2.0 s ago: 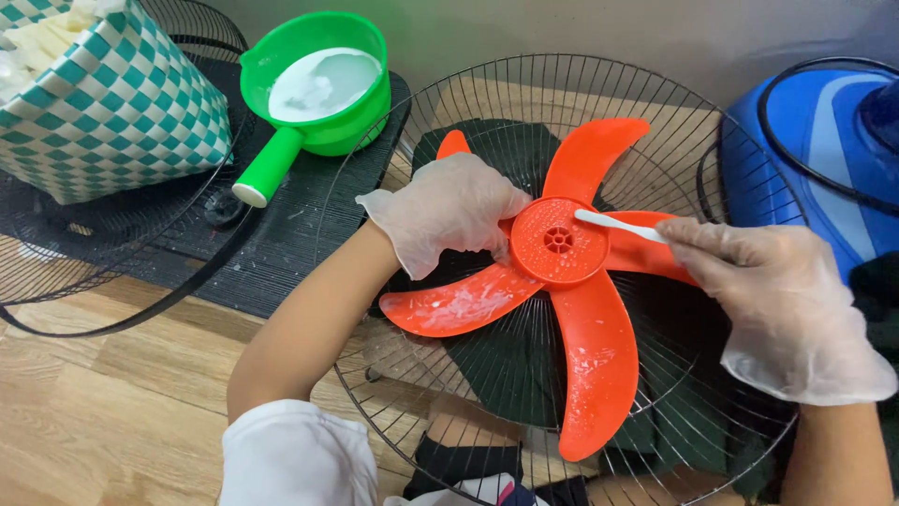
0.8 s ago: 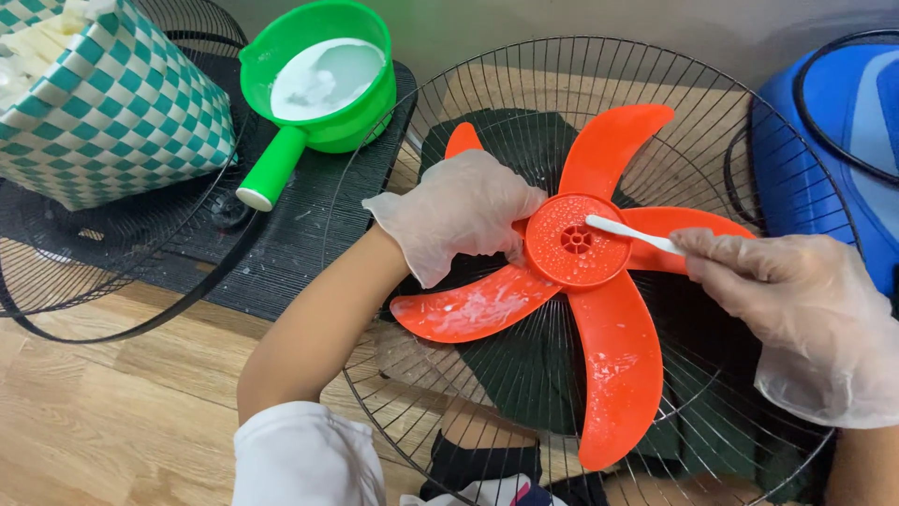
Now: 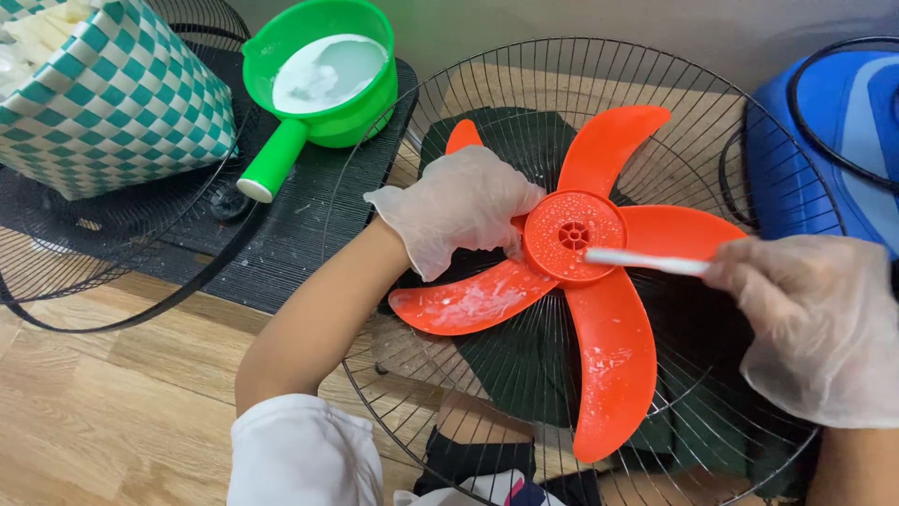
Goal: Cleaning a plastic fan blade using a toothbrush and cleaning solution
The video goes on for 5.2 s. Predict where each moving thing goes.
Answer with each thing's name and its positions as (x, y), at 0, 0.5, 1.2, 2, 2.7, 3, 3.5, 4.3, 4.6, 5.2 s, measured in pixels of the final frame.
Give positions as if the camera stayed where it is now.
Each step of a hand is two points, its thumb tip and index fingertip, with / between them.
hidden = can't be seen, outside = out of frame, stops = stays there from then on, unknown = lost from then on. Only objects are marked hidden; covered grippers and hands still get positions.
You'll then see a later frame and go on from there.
white toothbrush: (657, 263) (663, 245) (651, 241) (626, 250) (627, 245) (629, 245) (630, 246) (626, 247) (625, 246) (659, 171)
right hand: (723, 265)/(723, 280) (763, 286)/(731, 264) (713, 265)/(713, 254) (687, 283)/(680, 267) (680, 264)/(700, 273) (681, 262)/(703, 278) (680, 266)/(693, 269) (680, 258)/(715, 275) (678, 257)/(708, 275) (703, 206)/(702, 227)

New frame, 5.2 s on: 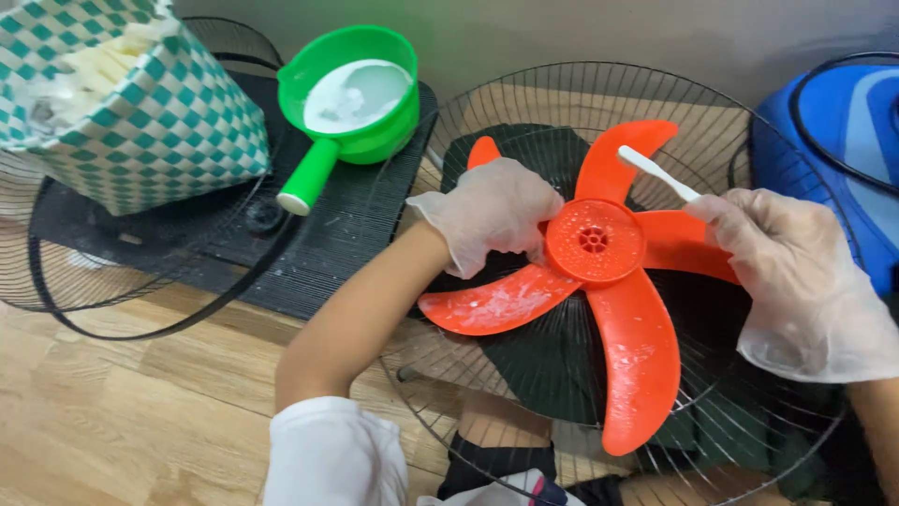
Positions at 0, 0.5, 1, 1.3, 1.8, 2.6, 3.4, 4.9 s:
white toothbrush: (670, 181) (657, 120) (691, 133) (648, 174) (653, 155) (637, 169) (634, 173) (655, 154)
right hand: (711, 212)/(711, 233) (684, 125)/(709, 158) (770, 210)/(728, 158) (696, 181)/(683, 193) (685, 163)/(697, 176) (668, 181)/(675, 202) (676, 185)/(676, 191) (703, 174)/(704, 186)

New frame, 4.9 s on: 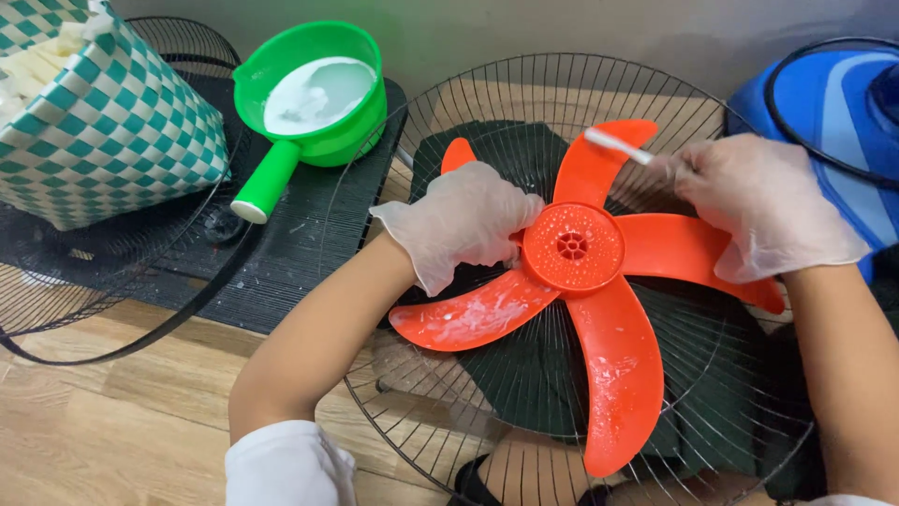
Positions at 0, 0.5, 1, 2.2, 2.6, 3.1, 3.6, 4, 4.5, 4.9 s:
white toothbrush: (632, 152) (636, 154) (663, 138) (663, 152) (659, 160) (688, 140) (638, 180) (638, 193) (621, 201) (620, 195)
right hand: (681, 172)/(682, 183) (661, 170)/(679, 183) (694, 155)/(730, 188) (700, 170)/(715, 192) (687, 180)/(703, 213) (712, 155)/(735, 185) (678, 187)/(688, 218) (745, 249)/(671, 208) (654, 206)/(679, 228) (655, 203)/(656, 212)

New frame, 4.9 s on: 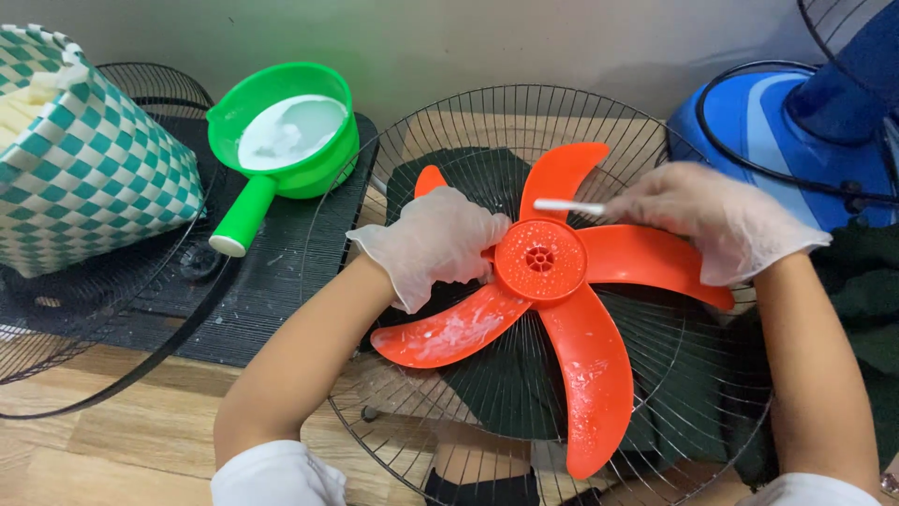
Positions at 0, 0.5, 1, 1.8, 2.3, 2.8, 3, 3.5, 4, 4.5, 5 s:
white toothbrush: (582, 208) (590, 173) (589, 192) (582, 199) (574, 209) (568, 206) (578, 181) (567, 207) (568, 214) (598, 194) (601, 179)
right hand: (613, 213)/(616, 221) (622, 180)/(627, 191) (629, 191)/(626, 211) (669, 242)/(613, 207) (628, 206)/(623, 220) (618, 214)/(604, 219) (619, 188)/(622, 194) (607, 210)/(602, 216) (626, 226)/(610, 231) (654, 205)/(632, 224) (647, 186)/(652, 201)

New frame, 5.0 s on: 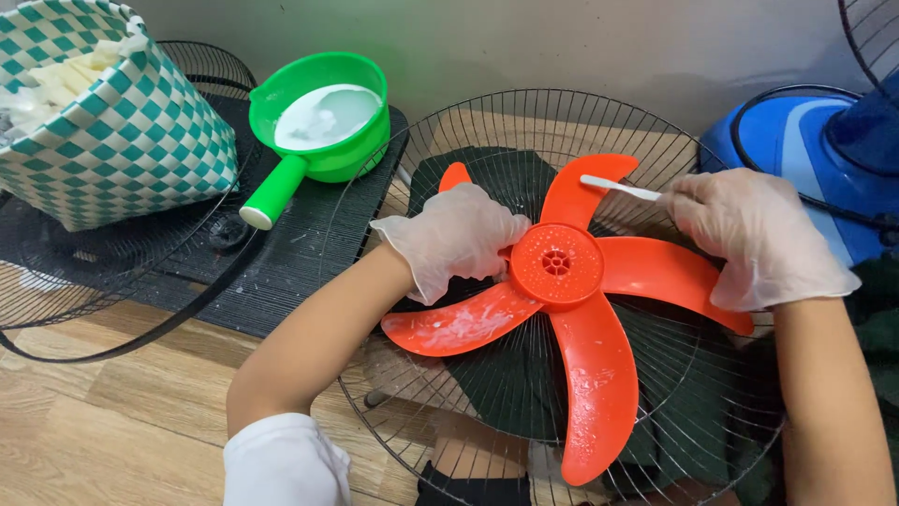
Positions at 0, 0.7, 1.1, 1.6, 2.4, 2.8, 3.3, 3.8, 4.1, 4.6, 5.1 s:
orange plastic fan blade: (556, 263) (554, 265) (553, 267) (552, 264) (552, 268) (551, 265) (551, 267) (541, 256) (540, 210) (546, 185) (556, 154)
white toothbrush: (629, 190) (633, 214) (638, 200) (661, 181) (647, 193) (648, 181) (614, 195) (627, 177) (672, 121) (730, 80) (795, 62)
left hand: (492, 263)/(502, 245) (494, 270)/(501, 252) (491, 270)/(499, 251) (493, 266)/(498, 247) (489, 268)/(495, 251) (493, 267)/(493, 251) (490, 268)/(496, 255) (479, 246)/(473, 232) (471, 206)/(465, 185) (465, 187)/(459, 161) (490, 124)/(480, 110)
right hand: (676, 201)/(678, 217) (688, 220)/(705, 246) (680, 215)/(698, 247) (745, 277)/(704, 219) (680, 202)/(699, 238) (734, 251)/(694, 216) (661, 204)/(661, 233) (666, 189)/(666, 211) (712, 149)/(703, 157) (759, 125)/(753, 124) (793, 115)/(791, 98)

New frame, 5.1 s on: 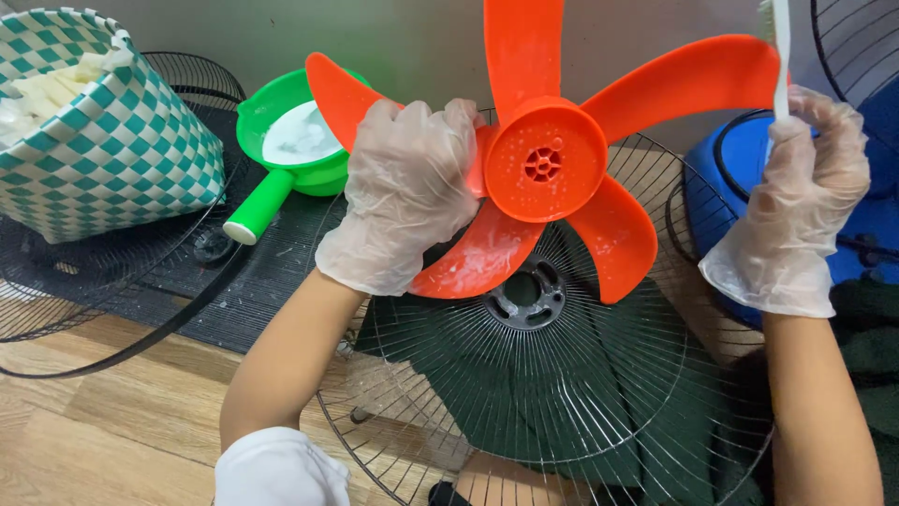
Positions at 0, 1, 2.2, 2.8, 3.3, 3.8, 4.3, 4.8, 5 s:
orange plastic fan blade: (542, 163) (539, 136) (536, 161) (515, 135) (528, 146) (541, 142) (527, 116) stops
white toothbrush: (782, 70) (790, 76) (830, 83) (841, 87) (832, 89) (838, 100) (839, 115) (834, 117) (826, 114)
left hand: (473, 132)/(461, 118) (458, 74)/(458, 84) (446, 97)/(459, 124) (407, 71)/(427, 103) (438, 85)/(444, 95) (451, 93)/(453, 101) (441, 97)/(441, 99) (459, 100)/(447, 112) (449, 108)/(456, 109)
right hand: (782, 124)/(780, 107) (790, 133)/(784, 99) (814, 124)/(817, 115) (843, 128)/(827, 115) (812, 138)/(818, 123) (834, 151)/(833, 72) (799, 202)/(831, 103) (803, 166)/(801, 111) (791, 183)/(825, 114)

